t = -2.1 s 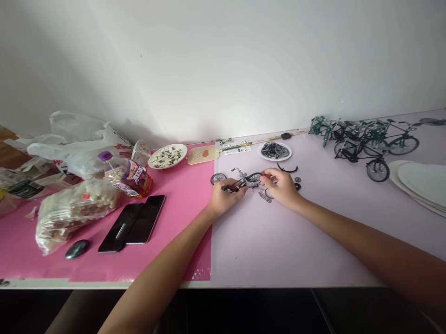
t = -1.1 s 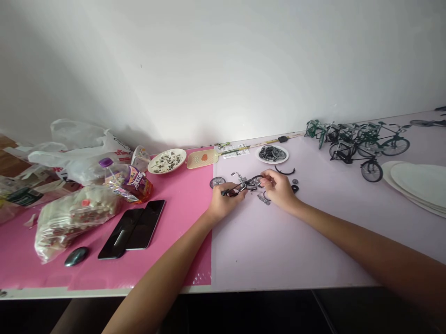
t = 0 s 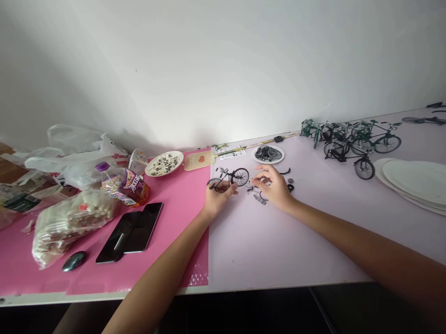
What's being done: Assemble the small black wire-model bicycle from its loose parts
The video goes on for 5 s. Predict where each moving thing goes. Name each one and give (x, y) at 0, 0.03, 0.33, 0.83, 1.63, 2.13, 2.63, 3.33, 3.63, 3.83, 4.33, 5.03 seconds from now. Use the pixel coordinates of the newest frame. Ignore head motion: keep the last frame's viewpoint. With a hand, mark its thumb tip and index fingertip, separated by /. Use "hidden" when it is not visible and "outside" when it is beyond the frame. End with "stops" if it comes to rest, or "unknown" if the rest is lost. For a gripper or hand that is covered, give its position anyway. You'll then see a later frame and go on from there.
left hand: (239, 184)/(235, 190) (239, 184)/(235, 189) (240, 184)/(237, 187) (243, 186)/(240, 188) (238, 181)/(236, 186) (239, 182)/(239, 186) (242, 186)/(242, 187) (243, 186)/(242, 188) (245, 187)/(244, 191) (247, 188)/(241, 198) (247, 188)/(246, 193) (245, 186)/(244, 191)
right hand: (251, 180)/(253, 172) (250, 181)/(253, 174) (248, 184)/(247, 184) (248, 183)/(249, 185) (251, 183)/(245, 184) (245, 190)/(243, 191) (244, 191)/(245, 190) (244, 190)/(246, 191) (244, 190)/(246, 191) (244, 191)/(245, 189) (244, 191)/(245, 183) (248, 185)/(247, 183)

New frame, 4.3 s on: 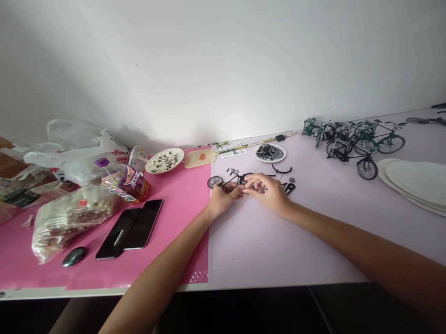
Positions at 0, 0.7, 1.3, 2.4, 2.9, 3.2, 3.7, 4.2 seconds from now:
right hand: (245, 189)/(246, 181) (249, 183)/(248, 181) (249, 183)/(250, 181) (251, 181)/(252, 183) (251, 182)/(252, 183) (252, 182)/(252, 183) (249, 185)/(250, 182) (246, 190)/(249, 179)

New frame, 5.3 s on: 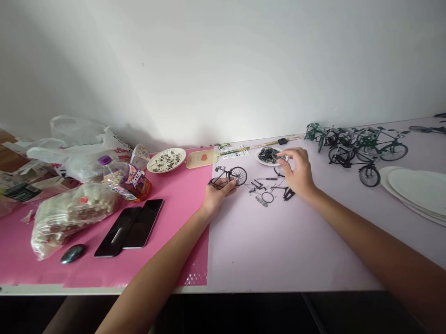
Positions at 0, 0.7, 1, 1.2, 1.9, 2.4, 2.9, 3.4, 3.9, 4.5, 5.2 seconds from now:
small black model bicycle: (228, 177) (228, 178) (229, 178) (229, 178) (229, 178) (233, 181) (236, 183) stops
left hand: (238, 182)/(235, 181) (238, 182)/(236, 182) (238, 182)/(235, 182) (238, 182)/(235, 182) (239, 183)/(236, 183) (244, 185)/(241, 187) (246, 188)/(243, 191) (247, 187)/(243, 192) (247, 188)/(231, 197) (248, 189)/(243, 193) (246, 189)/(243, 193)
right hand: (280, 159)/(277, 158) (256, 191)/(246, 183) (268, 173)/(263, 175) (274, 174)/(272, 178) (270, 188)/(271, 190) (254, 187)/(252, 188) (252, 188)/(249, 190) (251, 189)/(250, 191) (251, 189)/(251, 190) (252, 187)/(252, 189) (252, 184)/(252, 185)

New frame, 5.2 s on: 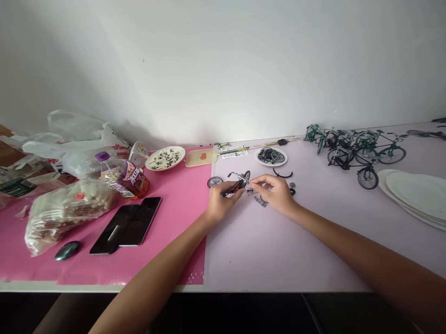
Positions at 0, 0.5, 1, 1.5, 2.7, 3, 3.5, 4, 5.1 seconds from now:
right hand: (251, 184)/(251, 185) (252, 183)/(254, 192) (256, 179)/(255, 180) (258, 178)/(256, 180) (255, 180)/(256, 178) (249, 189)/(254, 192) stops

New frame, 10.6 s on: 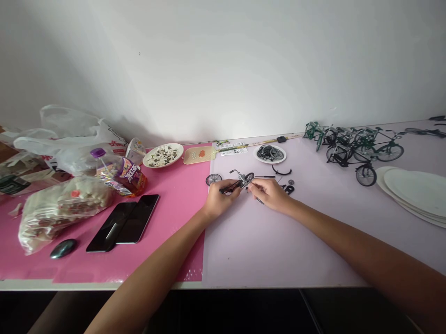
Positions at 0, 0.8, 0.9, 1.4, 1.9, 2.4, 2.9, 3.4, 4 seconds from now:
left hand: (243, 188)/(243, 190) (243, 189)/(243, 190) (242, 188)/(243, 190) (242, 189)/(244, 189) (243, 189)/(244, 189) (244, 190)/(243, 191) (244, 190)/(242, 192) (244, 191)/(241, 193) (243, 191)/(236, 197)

